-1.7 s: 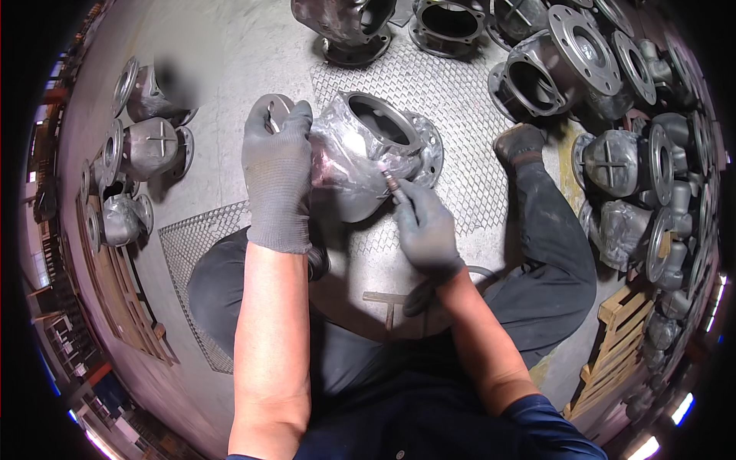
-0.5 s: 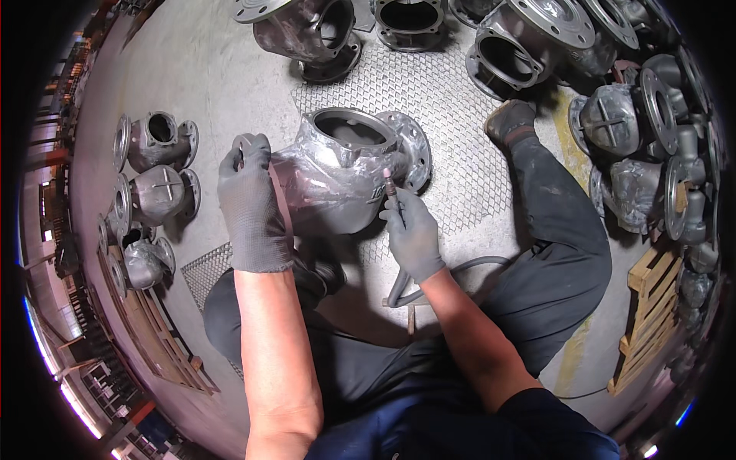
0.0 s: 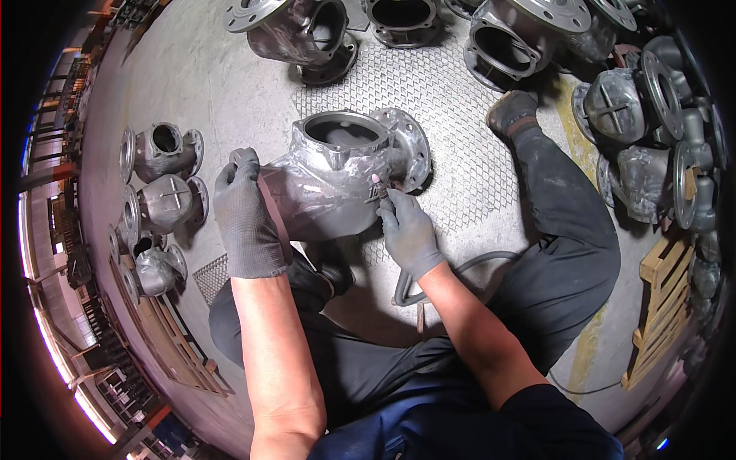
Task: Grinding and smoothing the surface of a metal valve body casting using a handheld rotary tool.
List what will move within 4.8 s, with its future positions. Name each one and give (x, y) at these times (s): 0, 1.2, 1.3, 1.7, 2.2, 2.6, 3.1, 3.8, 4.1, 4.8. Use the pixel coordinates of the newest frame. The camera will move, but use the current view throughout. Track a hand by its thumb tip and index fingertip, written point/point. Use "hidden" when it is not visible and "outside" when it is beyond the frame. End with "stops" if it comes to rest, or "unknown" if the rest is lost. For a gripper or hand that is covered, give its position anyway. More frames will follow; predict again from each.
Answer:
pink-tipped rotary grinder with hose: (386, 205) (398, 192) (394, 194) (406, 185) (402, 188) (398, 198) (404, 198) (409, 190) (373, 214) (370, 216)
left hand: (246, 147)/(244, 158) (239, 151)/(239, 160) (241, 149)/(241, 158) (244, 147)/(244, 156) (241, 151)/(241, 159) (240, 150)/(242, 154) (240, 151)/(242, 155) (249, 142)/(246, 155) (253, 143)/(260, 147) (262, 143)/(263, 142)
right hand: (385, 211)/(388, 190) (396, 201)/(401, 183) (395, 200)/(399, 184) (408, 197)/(407, 175) (402, 199)/(402, 181) (396, 200)/(393, 182) (401, 201)/(396, 185) (414, 199)/(406, 182) (380, 227)/(373, 192) (371, 235)/(364, 195)

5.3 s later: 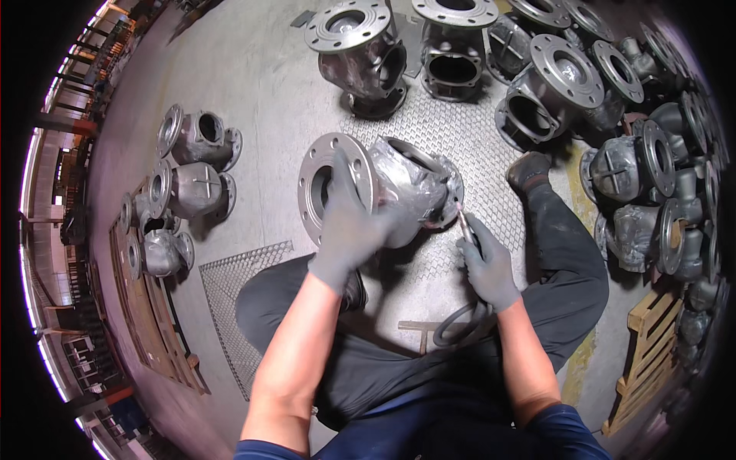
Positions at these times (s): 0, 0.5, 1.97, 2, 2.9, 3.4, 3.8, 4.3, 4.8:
flanged metal valve body casting: (385, 187) (399, 231) (370, 264) (369, 263) stops
pink-tipped rotary grinder with hose: (468, 231) (495, 257) (425, 241) (424, 240) (420, 231) (421, 220) (420, 218) (415, 222) (431, 239)
left hand: (386, 203)/(345, 155) (376, 272)/(360, 209) (322, 304)/(289, 243) (322, 304)/(288, 241) (326, 297)/(291, 238) (322, 299)/(286, 246) stops
right hand: (466, 244)/(469, 218) (488, 262)/(493, 234) (424, 248)/(414, 229) (423, 248)/(414, 228) (429, 234)/(418, 221) (423, 235)/(417, 208) (428, 230)/(415, 209) (419, 239)/(414, 211) (423, 249)/(419, 226)

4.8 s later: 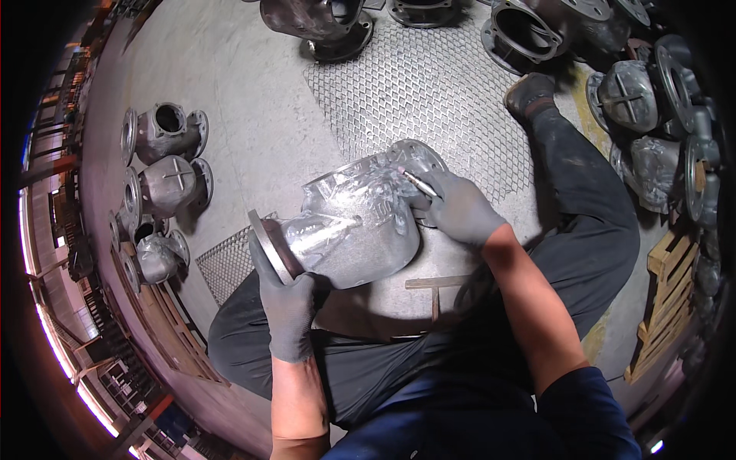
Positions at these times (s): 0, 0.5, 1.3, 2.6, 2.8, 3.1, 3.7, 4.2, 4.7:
flanged metal valve body casting: (351, 223) (355, 223) (355, 221) (356, 221) (355, 222) (355, 221) (355, 220) (354, 221) (349, 202)
pink-tipped rotary grinder with hose: (425, 189) (426, 196) (435, 199) (427, 214) (418, 211) (419, 210) (410, 206) (405, 207) (449, 176)
left hand: (307, 278)/(259, 228) (307, 274)/(258, 228) (302, 279)/(257, 223) (299, 275)/(255, 224) (300, 274)/(257, 223) (301, 273)/(257, 222) (303, 274)/(258, 222) (300, 272)/(255, 224) (282, 224)/(249, 186)
right hand: (418, 201)/(410, 175) (427, 204)/(415, 184) (437, 206)/(427, 185) (429, 224)/(424, 204) (424, 224)/(419, 198) (424, 222)/(418, 195) (417, 216)/(409, 188) (418, 221)/(406, 191) (464, 175)/(450, 173)

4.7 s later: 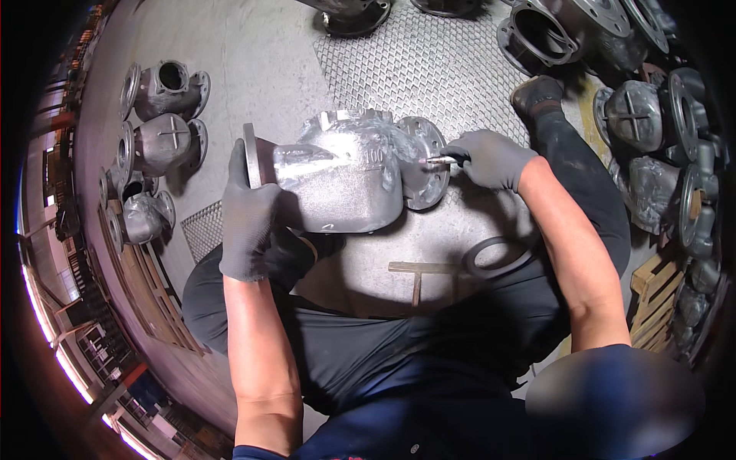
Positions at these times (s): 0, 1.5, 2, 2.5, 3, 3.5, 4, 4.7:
pink-tipped rotary grinder with hose: (446, 160) (425, 153) (425, 145) (429, 149) (426, 152) (430, 156) (431, 163) (431, 154)
left hand: (272, 187)/(242, 146) (268, 199)/(243, 145) (269, 199)/(244, 145) (270, 199)/(244, 141) (269, 203)/(242, 149) stops
right hand: (461, 161)/(447, 158) (453, 147)/(431, 150) (452, 141)/(426, 142) (454, 146)/(433, 149) (453, 151)/(436, 152) (458, 151)/(440, 152) (455, 157)/(442, 157) (457, 148)/(439, 147)

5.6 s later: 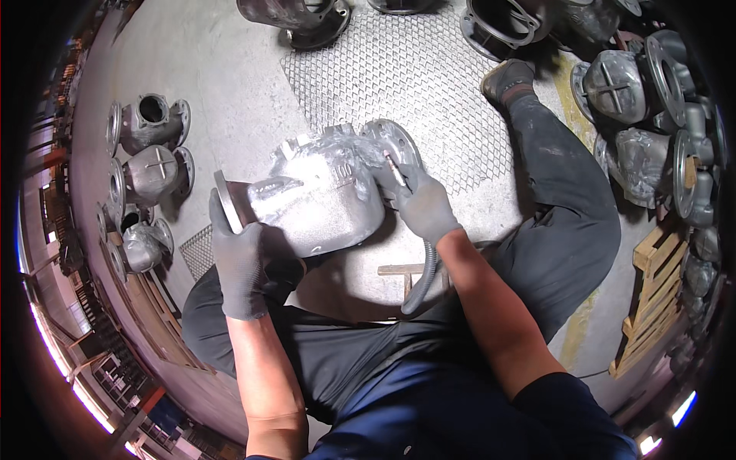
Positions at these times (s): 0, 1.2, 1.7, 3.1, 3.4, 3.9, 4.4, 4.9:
pink-tipped rotary grinder with hose: (401, 182) (369, 192) (388, 201) (383, 203) (384, 206) (376, 212) (387, 212) (383, 223)
right hand: (400, 188)/(401, 170) (374, 209)/(372, 180) (388, 208)/(387, 188) (386, 214)/(384, 189) (387, 220)/(385, 192) (383, 227)/(377, 194) (389, 224)/(385, 197) (389, 235)/(386, 208)

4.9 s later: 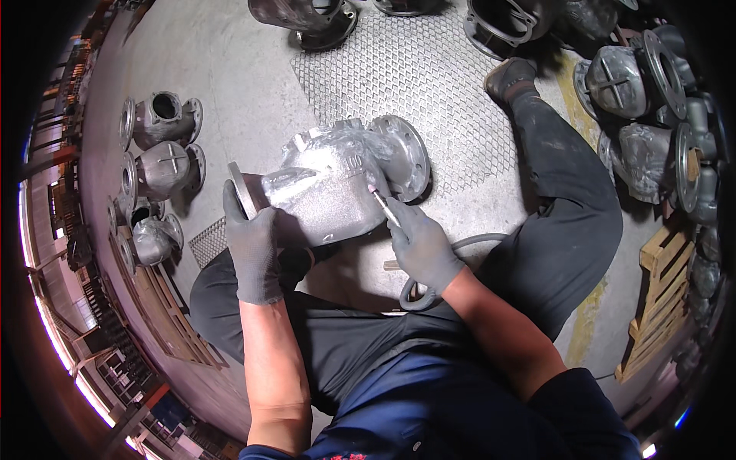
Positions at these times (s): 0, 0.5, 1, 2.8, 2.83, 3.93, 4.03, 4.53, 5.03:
flanged metal valve body casting: (328, 184) (328, 187) (324, 185) (320, 172) (321, 170) (323, 163) (321, 163) (315, 165) (312, 166)
pink-tipped rotary grinder with hose: (390, 215) (374, 205) (357, 198) (447, 181) (441, 179) (423, 181) (419, 178) (418, 197) (419, 186)
left hand: (268, 211)/(234, 186) (239, 202)/(252, 183) (254, 197)/(244, 182) (265, 165)/(239, 155) (266, 167)/(237, 156) (256, 164)/(231, 163) (252, 164)/(227, 165) (223, 161)/(231, 163) (220, 166)/(222, 165)
right hand: (396, 227)/(393, 201) (383, 217)/(370, 182) (374, 212)/(358, 181) (448, 187)/(443, 163) (444, 185)/(435, 158) (421, 191)/(419, 161) (420, 188)/(418, 159) (416, 208)/(418, 189) (419, 193)/(418, 167)

